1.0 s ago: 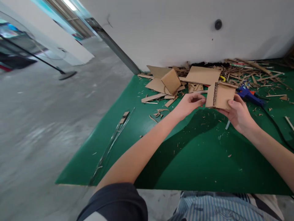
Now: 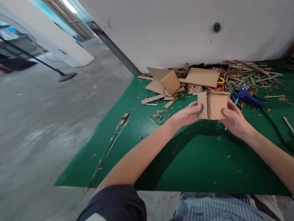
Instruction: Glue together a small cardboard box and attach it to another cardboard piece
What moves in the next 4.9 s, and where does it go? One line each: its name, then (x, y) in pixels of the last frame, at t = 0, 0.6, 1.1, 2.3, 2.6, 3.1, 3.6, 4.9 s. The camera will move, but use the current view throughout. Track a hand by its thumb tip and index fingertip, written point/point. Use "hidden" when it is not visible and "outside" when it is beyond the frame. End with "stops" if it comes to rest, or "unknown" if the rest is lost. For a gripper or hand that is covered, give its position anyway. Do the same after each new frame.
small open cardboard box: (213, 106) (174, 74) (206, 104) (209, 106) (208, 106) (206, 108) (208, 109) (229, 95)
left hand: (201, 104)/(210, 103) (166, 75)/(176, 76) (207, 120)/(203, 83) (187, 84)/(189, 92) (181, 89)/(184, 81) (177, 89)/(172, 96) (181, 88)/(185, 86) (183, 94)/(185, 74)
right hand: (223, 108)/(219, 97) (220, 110)/(219, 99) (213, 120)/(225, 88) (219, 118)/(207, 113) (217, 117)/(207, 117) (216, 119)/(207, 120) (218, 116)/(211, 110) (222, 109)/(238, 89)

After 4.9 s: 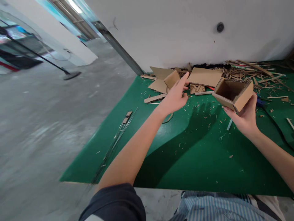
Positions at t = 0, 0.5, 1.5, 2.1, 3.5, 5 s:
small open cardboard box: (233, 95) (225, 97) (209, 103) (200, 104) (202, 104) (204, 102)
thin metal craft knife: hidden hidden (223, 106) (222, 100) (218, 101) (215, 103)
left hand: (187, 94)/(189, 73) (228, 112)/(205, 83) (206, 109)/(203, 85) (195, 115)/(196, 96) (199, 109)/(206, 103) (204, 102)/(205, 103)
right hand: (225, 109)/(241, 89) (217, 111)/(233, 94) (225, 108)/(227, 109) (227, 106)/(229, 105) (227, 109)/(220, 102) (223, 115)/(217, 104)

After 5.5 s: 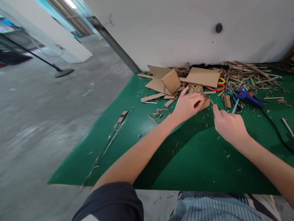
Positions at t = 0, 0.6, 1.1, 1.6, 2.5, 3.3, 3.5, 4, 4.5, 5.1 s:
small open cardboard box: (203, 102) (203, 101) (200, 100) (200, 99) (196, 103) (196, 103) (196, 103) (196, 103) (197, 103) (201, 106)
left hand: (202, 100)/(203, 102) (203, 100)/(203, 102) (203, 103)/(198, 88) (203, 102)/(200, 92) (197, 112)/(201, 90) (197, 110)/(201, 97) (196, 111)/(201, 98) (197, 111)/(201, 98) (197, 112)/(201, 96) (202, 115)/(207, 101)
right hand: (220, 116)/(215, 106) (220, 118)/(215, 106) (219, 117)/(215, 106) (220, 117)/(215, 107) (220, 113)/(215, 106) (220, 113)/(214, 106) (217, 111)/(213, 104) (219, 114)/(213, 105) (221, 115)/(214, 107) (227, 117)/(219, 108)

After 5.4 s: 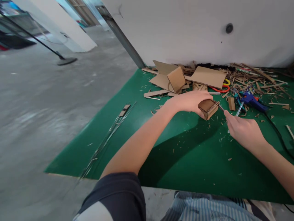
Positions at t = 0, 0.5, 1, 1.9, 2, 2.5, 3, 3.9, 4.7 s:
right hand: (232, 120)/(226, 112) (232, 121)/(226, 113) (234, 125)/(227, 116) (233, 123)/(225, 114) (233, 123)/(225, 114) (231, 121)/(225, 114) (233, 123)/(226, 115) (234, 126)/(226, 117) (235, 127)/(226, 118)

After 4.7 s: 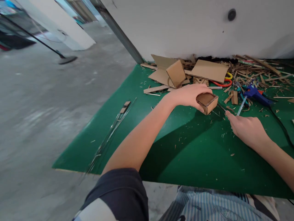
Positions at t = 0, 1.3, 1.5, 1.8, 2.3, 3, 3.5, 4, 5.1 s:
small open cardboard box: (207, 103) (218, 99) (216, 93) (216, 93) (215, 102) (218, 104) (219, 104) stops
thin metal craft knife: (222, 108) (240, 93) (242, 92) (237, 97) (235, 92) (228, 93) (227, 97) stops
left hand: (206, 112)/(213, 97) (220, 111)/(220, 85) (220, 106)/(217, 81) (222, 108)/(217, 79) (220, 112)/(219, 100) (218, 107)/(222, 97) (227, 107)/(223, 97) (226, 104)/(223, 99) (228, 104)/(224, 98)
right hand: (237, 122)/(228, 113) (243, 108)/(242, 98) (244, 108)/(244, 96) (240, 111)/(238, 99) (239, 111)/(235, 99) (229, 112)/(227, 98) (230, 118)/(227, 102) (231, 117)/(225, 101) (232, 122)/(228, 102)

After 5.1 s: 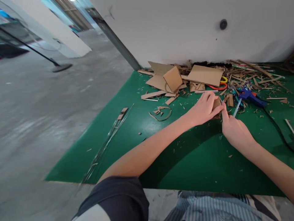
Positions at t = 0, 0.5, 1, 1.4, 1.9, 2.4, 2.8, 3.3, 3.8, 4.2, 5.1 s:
small open cardboard box: (217, 107) (218, 107) (217, 106) (217, 106) (215, 102) (221, 106) (222, 109) (221, 116) (222, 114) (224, 113) (221, 107)
thin metal craft knife: (221, 101) (223, 105) (223, 107) (222, 107) (218, 90) stops
left hand: (224, 107)/(220, 101) (225, 108)/(219, 101) (223, 107)/(219, 100) (223, 108)/(218, 100) (209, 85)/(213, 85) (219, 100)/(223, 100) (222, 106)/(226, 100) (226, 113)/(226, 100) (222, 106)/(226, 101) (217, 106)/(216, 106) (186, 93)/(185, 91)
right hand: (228, 124)/(224, 105) (228, 124)/(224, 107) (229, 125)/(226, 108) (229, 124)/(225, 110) (230, 104)/(227, 92) (231, 104)/(225, 99) (233, 106)/(226, 102) (226, 113)/(218, 105) (226, 112)/(219, 106) (230, 111)/(221, 104) (229, 111)/(224, 98)

